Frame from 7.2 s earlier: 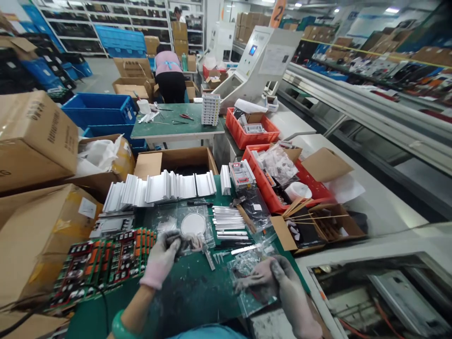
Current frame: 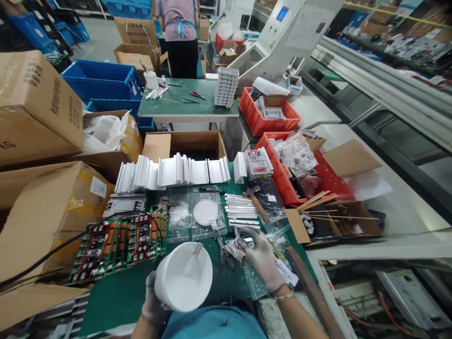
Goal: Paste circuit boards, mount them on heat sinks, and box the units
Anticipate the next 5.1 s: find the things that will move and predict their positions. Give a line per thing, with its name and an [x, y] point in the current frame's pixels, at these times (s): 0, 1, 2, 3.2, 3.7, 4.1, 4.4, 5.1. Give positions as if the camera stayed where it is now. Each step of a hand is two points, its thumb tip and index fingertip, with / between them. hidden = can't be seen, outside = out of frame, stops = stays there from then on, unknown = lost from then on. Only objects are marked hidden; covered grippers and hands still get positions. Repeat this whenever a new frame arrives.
white plastic paste tub: [183, 277] [191, 270] [191, 262] [196, 256] [196, 259] [196, 254] [191, 244] [184, 235]
thin paste-coated spatula: [192, 259] [199, 275] [196, 270] [208, 233] [214, 242] [207, 248] [218, 227] [220, 211]
left hand: [159, 273]/[175, 265] [169, 264]/[197, 258] [167, 258]/[192, 250] [170, 253]/[191, 243] [167, 251]/[188, 248] [171, 250]/[189, 246] [168, 247]/[176, 235] [167, 242]/[169, 234]
right hand: [240, 240]/[236, 232] [200, 279]/[198, 275] [200, 269]/[197, 268] [212, 240]/[209, 239] [219, 243]/[216, 240] [211, 253]/[207, 252] [230, 230]/[225, 230] [236, 213]/[232, 212]

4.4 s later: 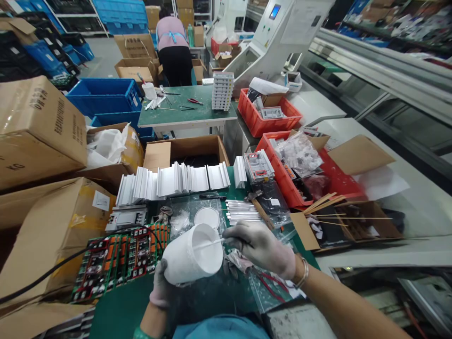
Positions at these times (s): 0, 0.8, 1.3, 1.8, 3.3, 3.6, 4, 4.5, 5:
white plastic paste tub: [192, 256] [186, 245] [181, 238] [181, 233] [178, 227] [175, 227] [172, 229] stops
thin paste-coated spatula: [213, 243] [217, 223] [225, 213] [222, 210] [235, 205] [231, 205] [230, 204] [218, 198] [214, 197]
left hand: [168, 260]/[177, 247] [167, 255]/[171, 244] [164, 248]/[164, 233] [167, 243]/[166, 225] [162, 239]/[161, 219] [159, 241]/[158, 218] [151, 243]/[152, 220] [150, 245]/[155, 222] [149, 247]/[153, 220]
right hand: [224, 246]/[220, 245] [233, 226]/[229, 225] [240, 216]/[237, 214] [235, 211]/[232, 212] [242, 208]/[241, 207] [239, 207]/[237, 205] [236, 205]/[236, 204] [221, 198]/[222, 196] [218, 196]/[219, 194]

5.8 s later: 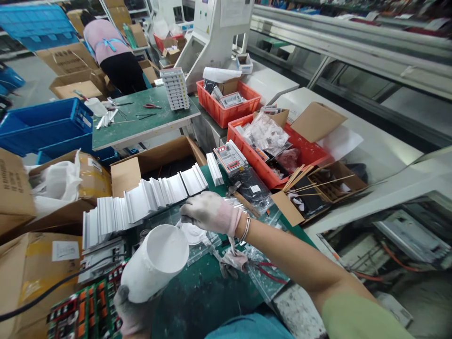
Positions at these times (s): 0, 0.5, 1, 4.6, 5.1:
white plastic paste tub: [156, 262] [160, 254] [163, 253] hidden [205, 273]
thin paste-coated spatula: [179, 221] [187, 226] [186, 230] [197, 287] [209, 255]
stained grey rag: [233, 262] [233, 262] [233, 262] hidden [239, 293]
left hand: [128, 291]/[130, 260] [136, 281]/[138, 257] [143, 279]/[149, 251] unknown
right hand: [183, 219]/[184, 216] [191, 225]/[191, 222] [189, 228]/[192, 225] [211, 290]/[208, 278] [226, 294]/[222, 278]

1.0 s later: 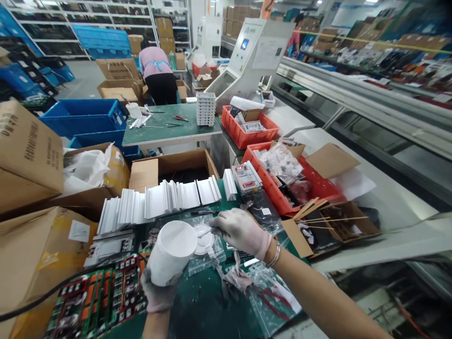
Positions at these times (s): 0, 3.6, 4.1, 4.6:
white plastic paste tub: [172, 252] hidden [211, 282] [206, 284]
thin paste-coated spatula: [208, 232] [212, 288] [218, 265] [213, 268]
stained grey rag: [236, 281] hidden [247, 308] [257, 291]
right hand: [211, 230]/[213, 228] [229, 292]/[222, 283] [238, 303]/[231, 289] [271, 288]/[244, 279]

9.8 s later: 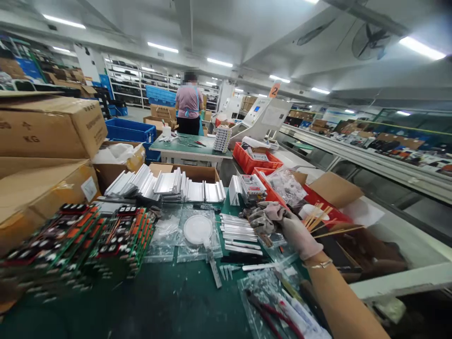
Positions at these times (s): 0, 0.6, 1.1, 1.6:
stained grey rag: [263, 218] [237, 270] outside outside

